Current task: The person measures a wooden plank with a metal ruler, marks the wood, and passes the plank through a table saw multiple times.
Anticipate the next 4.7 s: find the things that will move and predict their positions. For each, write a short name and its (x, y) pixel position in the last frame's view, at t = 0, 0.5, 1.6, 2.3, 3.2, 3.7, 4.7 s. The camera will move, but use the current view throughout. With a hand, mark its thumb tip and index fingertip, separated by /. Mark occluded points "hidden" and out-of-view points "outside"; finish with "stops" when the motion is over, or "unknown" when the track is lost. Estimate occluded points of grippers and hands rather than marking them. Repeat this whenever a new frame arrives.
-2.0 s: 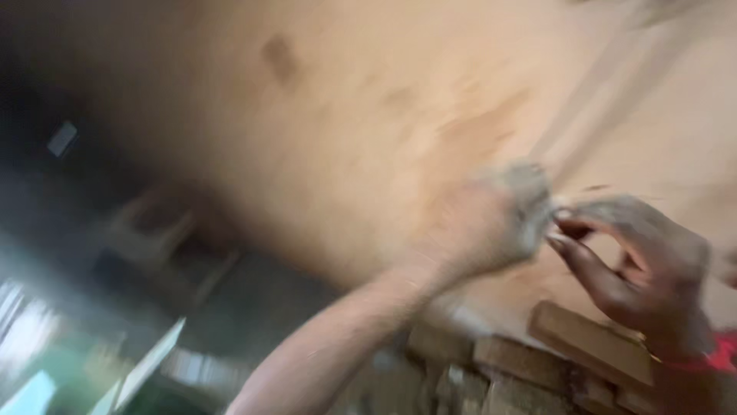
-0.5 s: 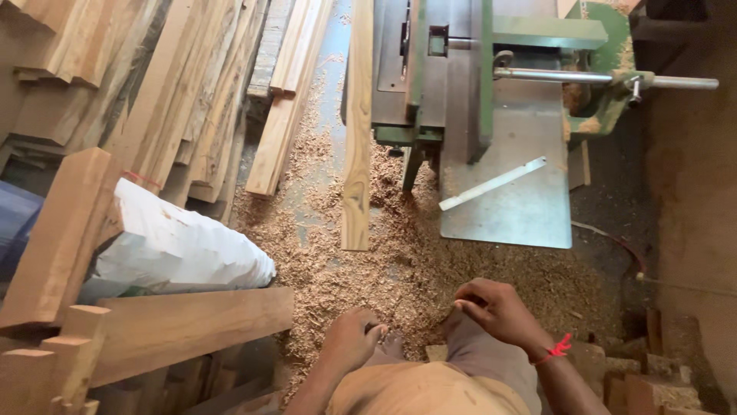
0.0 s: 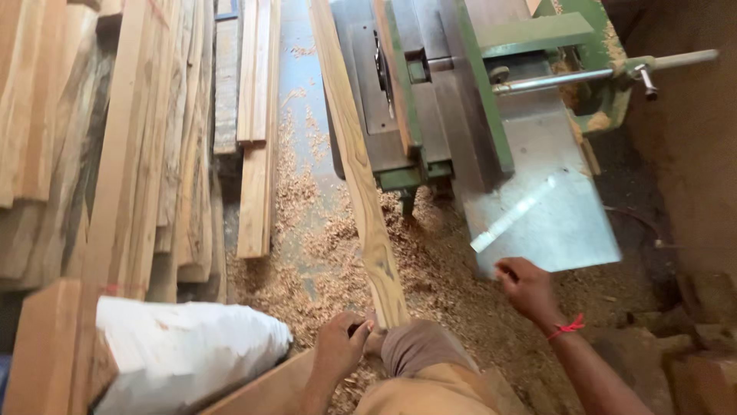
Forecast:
metal ruler: (514, 214) (535, 200) (311, 43) (316, 47) (316, 43) (315, 44) (329, 30)
left hand: (371, 318)/(366, 318) (378, 248)/(372, 252) (336, 75)/(335, 70) (346, 80)/(349, 82) (346, 81)/(351, 83) (346, 81)/(351, 83) (337, 75)/(339, 82)
right hand: (498, 266)/(498, 258) (515, 256)/(502, 246) (365, 65)/(366, 65) (366, 74)/(371, 72) (364, 71)/(367, 70) (365, 72)/(368, 71) (368, 53)/(373, 53)

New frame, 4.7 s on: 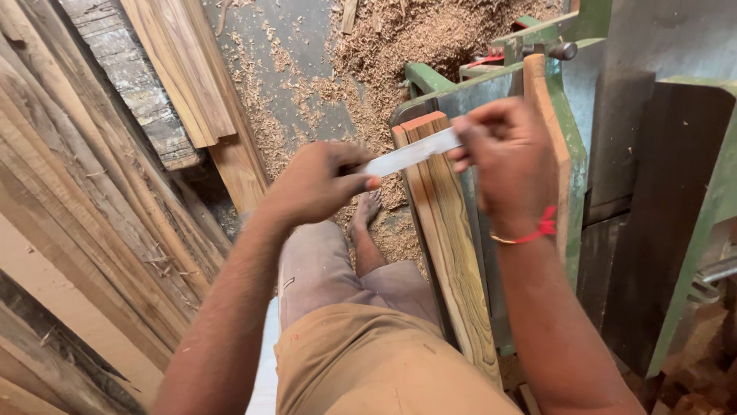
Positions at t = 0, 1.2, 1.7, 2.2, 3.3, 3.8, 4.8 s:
metal ruler: (374, 168) (438, 140) (446, 142) stops
left hand: (375, 177)/(371, 163) (387, 160)/(391, 145) (390, 160)/(393, 147) (389, 160)/(393, 148) (393, 157)/(395, 145) (390, 156)/(394, 144) (387, 154)/(393, 142)
right hand: (457, 114)/(469, 113) (445, 129)/(470, 116) stops

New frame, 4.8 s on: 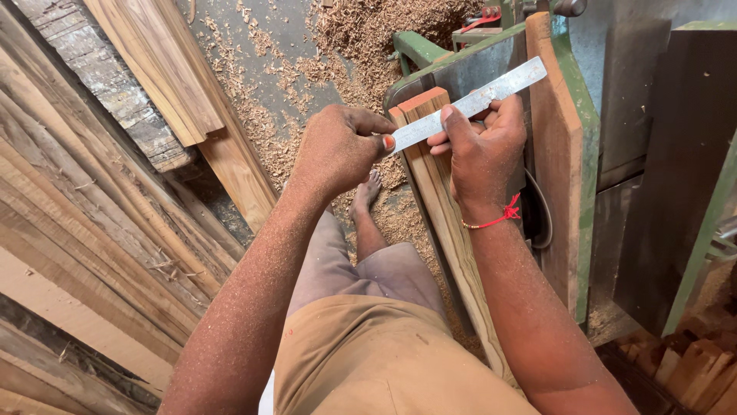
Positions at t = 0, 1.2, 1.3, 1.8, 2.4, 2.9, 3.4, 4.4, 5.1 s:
metal ruler: (449, 118) (459, 108) (460, 106) (459, 108) (463, 107) (564, 309) (626, 354) (696, 266) (696, 266)
black fence locking knob: hidden hidden hidden hidden hidden hidden (648, 363) (606, 305) (573, 289)
left hand: (386, 141)/(391, 127) (390, 146)/(394, 135) (392, 146)/(394, 136) (393, 147)/(396, 137) (390, 147)/(392, 139) (431, 281)/(448, 269) (614, 357)/(640, 332) (584, 262)/(583, 251) (585, 262)/(582, 255)
right hand: (450, 106)/(471, 99) (456, 110)/(478, 101) (456, 111)/(478, 102) (455, 110)/(479, 102) (455, 106)/(478, 101) (533, 297)/(530, 287) (615, 392)/(616, 392) (529, 280)/(539, 256) (528, 258)/(534, 259)

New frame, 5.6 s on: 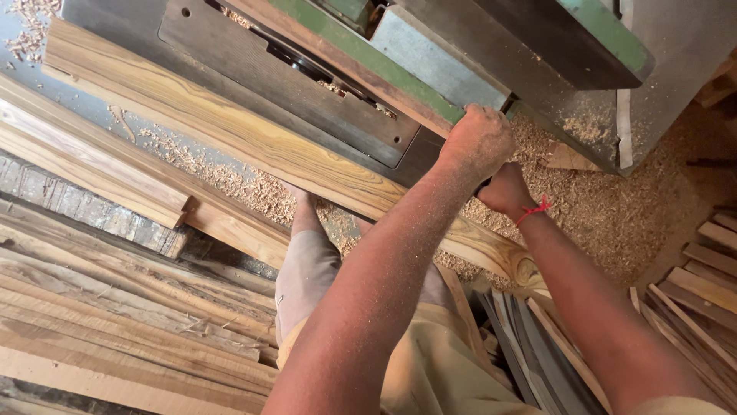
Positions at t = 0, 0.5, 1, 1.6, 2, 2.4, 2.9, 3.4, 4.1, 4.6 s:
long wooden plank: (340, 182) (340, 182) (340, 182) (340, 182) (340, 182) (357, 163) (389, 167) (439, 172) (474, 131) (468, 125)
black fence locking knob: (484, 187) (482, 182) (465, 180) (459, 148) stops
left hand: (490, 151)/(488, 139) (490, 144)/(487, 135) (482, 145)/(491, 128) outside outside outside outside (321, 201)/(313, 196) (376, 100)/(329, 109) (367, 85)/(323, 97)
right hand: (471, 181)/(476, 173) (471, 192)/(469, 172) (469, 192)/(466, 163) (404, 73)/(406, 59) (334, 147)/(332, 136) (412, 206)/(415, 162) (455, 225)/(456, 178) (553, 265)/(529, 248) (543, 162)/(542, 173) (545, 155)/(545, 163)

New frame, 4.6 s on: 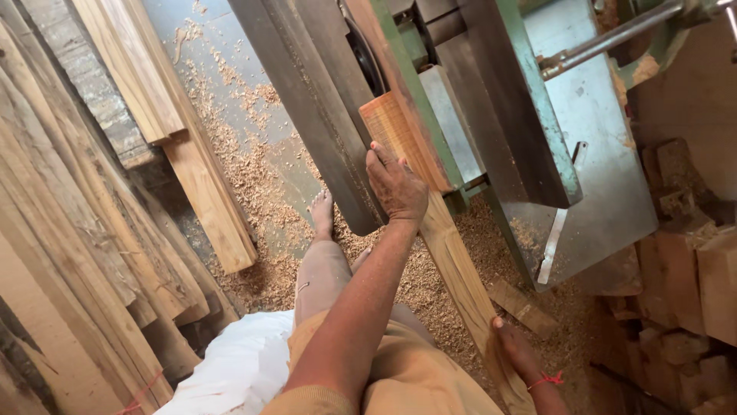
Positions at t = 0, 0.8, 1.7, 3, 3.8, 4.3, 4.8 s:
long wooden plank: (449, 256) (449, 252) (426, 282) (452, 260) (465, 262) (461, 259) (452, 253)
metal ruler: (561, 217) (561, 217) (561, 217) outside outside outside outside
left hand: (404, 159)/(371, 143) (398, 153)/(368, 136) (356, 241)/(389, 230) (467, 261)/(463, 233) (489, 265)/(484, 230) (489, 258)/(485, 222) (478, 246)/(471, 218)
right hand: (496, 316)/(492, 329) (496, 314)/(491, 329) (496, 388)/(508, 374) (569, 242)/(607, 223) (644, 235)/(700, 202) (632, 217)/(640, 197) (638, 211)/(645, 191)

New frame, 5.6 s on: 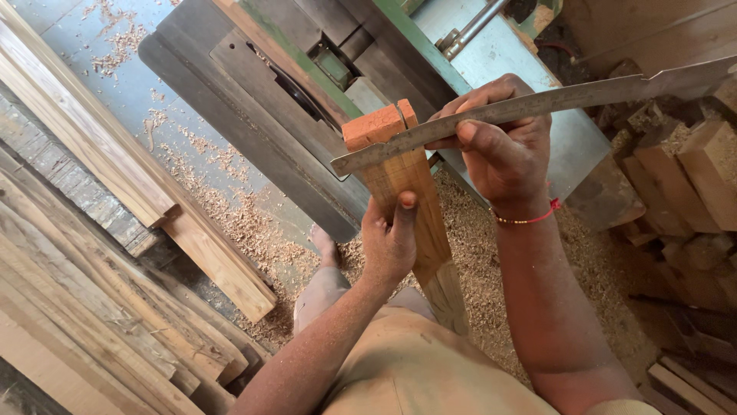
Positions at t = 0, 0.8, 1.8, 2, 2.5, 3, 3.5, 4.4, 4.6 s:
long wooden plank: (419, 221) (419, 222) (415, 223) (411, 225) (350, 235) (259, 184) hidden (270, 170) (278, 166)
metal ruler: (524, 107) (524, 107) (520, 106) (521, 109) (620, 117) (622, 103) (523, 92) (445, 219) (451, 222)
left hand: (408, 199)/(405, 183) (405, 202)/(403, 189) (400, 202)/(398, 190) (395, 205)/(397, 192) (316, 246)/(326, 246) unknown
right hand: (466, 125)/(470, 110) (464, 127)/(466, 113) (454, 130)/(457, 119) (488, 130)/(482, 124) (625, 122)/(620, 117) (611, 116)/(592, 104) (499, 109)/(474, 103) (388, 228)/(375, 230) (395, 225)/(382, 227)

